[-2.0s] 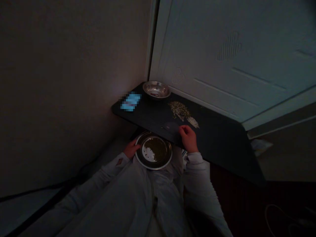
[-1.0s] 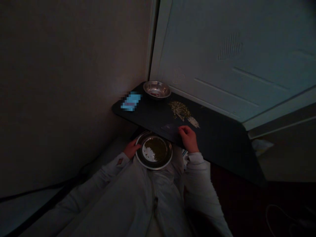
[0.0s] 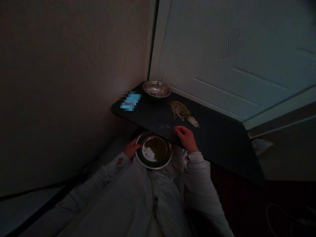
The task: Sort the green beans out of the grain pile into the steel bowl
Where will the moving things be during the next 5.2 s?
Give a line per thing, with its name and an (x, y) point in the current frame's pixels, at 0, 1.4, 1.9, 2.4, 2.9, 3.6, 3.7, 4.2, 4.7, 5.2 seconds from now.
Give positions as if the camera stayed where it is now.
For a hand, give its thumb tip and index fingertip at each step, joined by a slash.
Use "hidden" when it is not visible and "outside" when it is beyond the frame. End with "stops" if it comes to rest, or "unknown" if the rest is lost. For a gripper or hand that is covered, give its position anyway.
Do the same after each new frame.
translucent plastic scraper card: (169, 132) (178, 126) (176, 127) (176, 127) (174, 128) (174, 129) (174, 129) (170, 132) (179, 130) (177, 130)
right hand: (176, 130)/(174, 129) (186, 127)/(184, 127) (185, 127)/(183, 127) (185, 127)/(182, 126) (183, 127)/(180, 127) (182, 128)/(180, 128) (183, 127)/(180, 128) (177, 131)/(175, 131) (189, 128)/(186, 129) (186, 129)/(184, 129)

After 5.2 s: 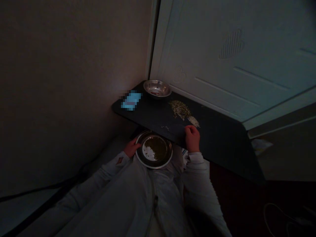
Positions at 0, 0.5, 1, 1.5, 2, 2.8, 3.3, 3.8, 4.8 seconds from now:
translucent plastic scraper card: (178, 130) (174, 126) (164, 126) (191, 128) (196, 133) (183, 114) (179, 112) (175, 114) (171, 117)
right hand: (187, 129)/(185, 129) (183, 127)/(182, 127) (173, 128)/(172, 128) (198, 128)/(197, 129) (203, 131)/(202, 131) (190, 114)/(188, 113) (185, 116)/(184, 113) (180, 117)/(179, 116) (178, 121)/(175, 117)

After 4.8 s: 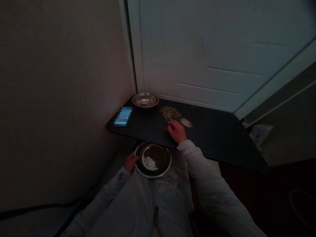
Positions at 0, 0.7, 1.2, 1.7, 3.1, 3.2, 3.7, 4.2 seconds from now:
translucent plastic scraper card: (162, 124) (156, 120) (162, 128) (153, 126) (165, 136) (164, 136) (162, 140) (161, 128)
right hand: (169, 126)/(166, 124) (163, 122)/(161, 120) (168, 129)/(165, 127) (160, 125)/(157, 124) (173, 134)/(170, 133) (172, 135)/(169, 134) (168, 138)/(166, 137) (169, 127)/(167, 126)

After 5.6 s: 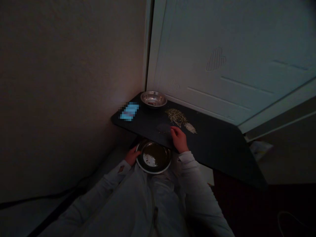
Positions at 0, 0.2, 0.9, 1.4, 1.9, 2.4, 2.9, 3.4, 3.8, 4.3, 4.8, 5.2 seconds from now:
translucent plastic scraper card: (164, 129) (165, 129) (168, 134) (161, 137) (161, 137) (162, 133) (159, 131) (157, 136) (173, 131) (170, 133) (169, 135) (168, 135)
right hand: (172, 130)/(170, 128) (173, 130)/(170, 128) (177, 132)/(174, 132) (169, 135)/(167, 136) (169, 136)/(167, 136) (171, 133)/(168, 133) (166, 130)/(164, 130) (165, 133)/(163, 133) (181, 130)/(179, 130) (179, 132)/(176, 131) (177, 133)/(175, 133) (177, 133)/(174, 133)

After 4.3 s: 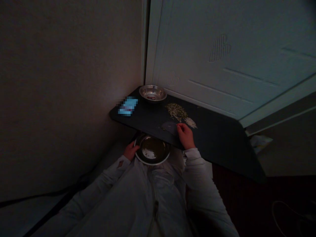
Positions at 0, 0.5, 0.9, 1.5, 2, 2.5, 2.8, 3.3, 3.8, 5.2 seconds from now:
translucent plastic scraper card: (170, 128) (168, 129) (168, 130) (166, 128) (172, 131) (173, 139) (174, 135) (173, 129) (171, 131) (169, 131)
right hand: (179, 126)/(176, 126) (177, 128)/(175, 128) (177, 128)/(174, 128) (175, 126)/(172, 126) (181, 130)/(178, 129) (183, 139)/(180, 138) (183, 134)/(180, 133) (183, 129)/(181, 128) (180, 130)/(179, 129) (177, 130)/(176, 130)

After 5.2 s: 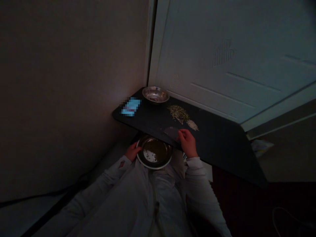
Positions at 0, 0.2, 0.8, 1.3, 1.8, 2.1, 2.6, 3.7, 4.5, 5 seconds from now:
translucent plastic scraper card: (171, 133) (171, 134) (167, 136) (168, 133) (159, 133) (159, 134) (176, 132) (175, 134) (172, 133) (172, 133)
right hand: (179, 132)/(178, 132) (178, 133)/(177, 133) (175, 136)/(174, 136) (175, 133)/(175, 134) (166, 132)/(166, 132) (166, 134)/(166, 133) (183, 132)/(183, 132) (183, 134)/(183, 134) (180, 133)/(180, 134) (179, 133)/(179, 132)

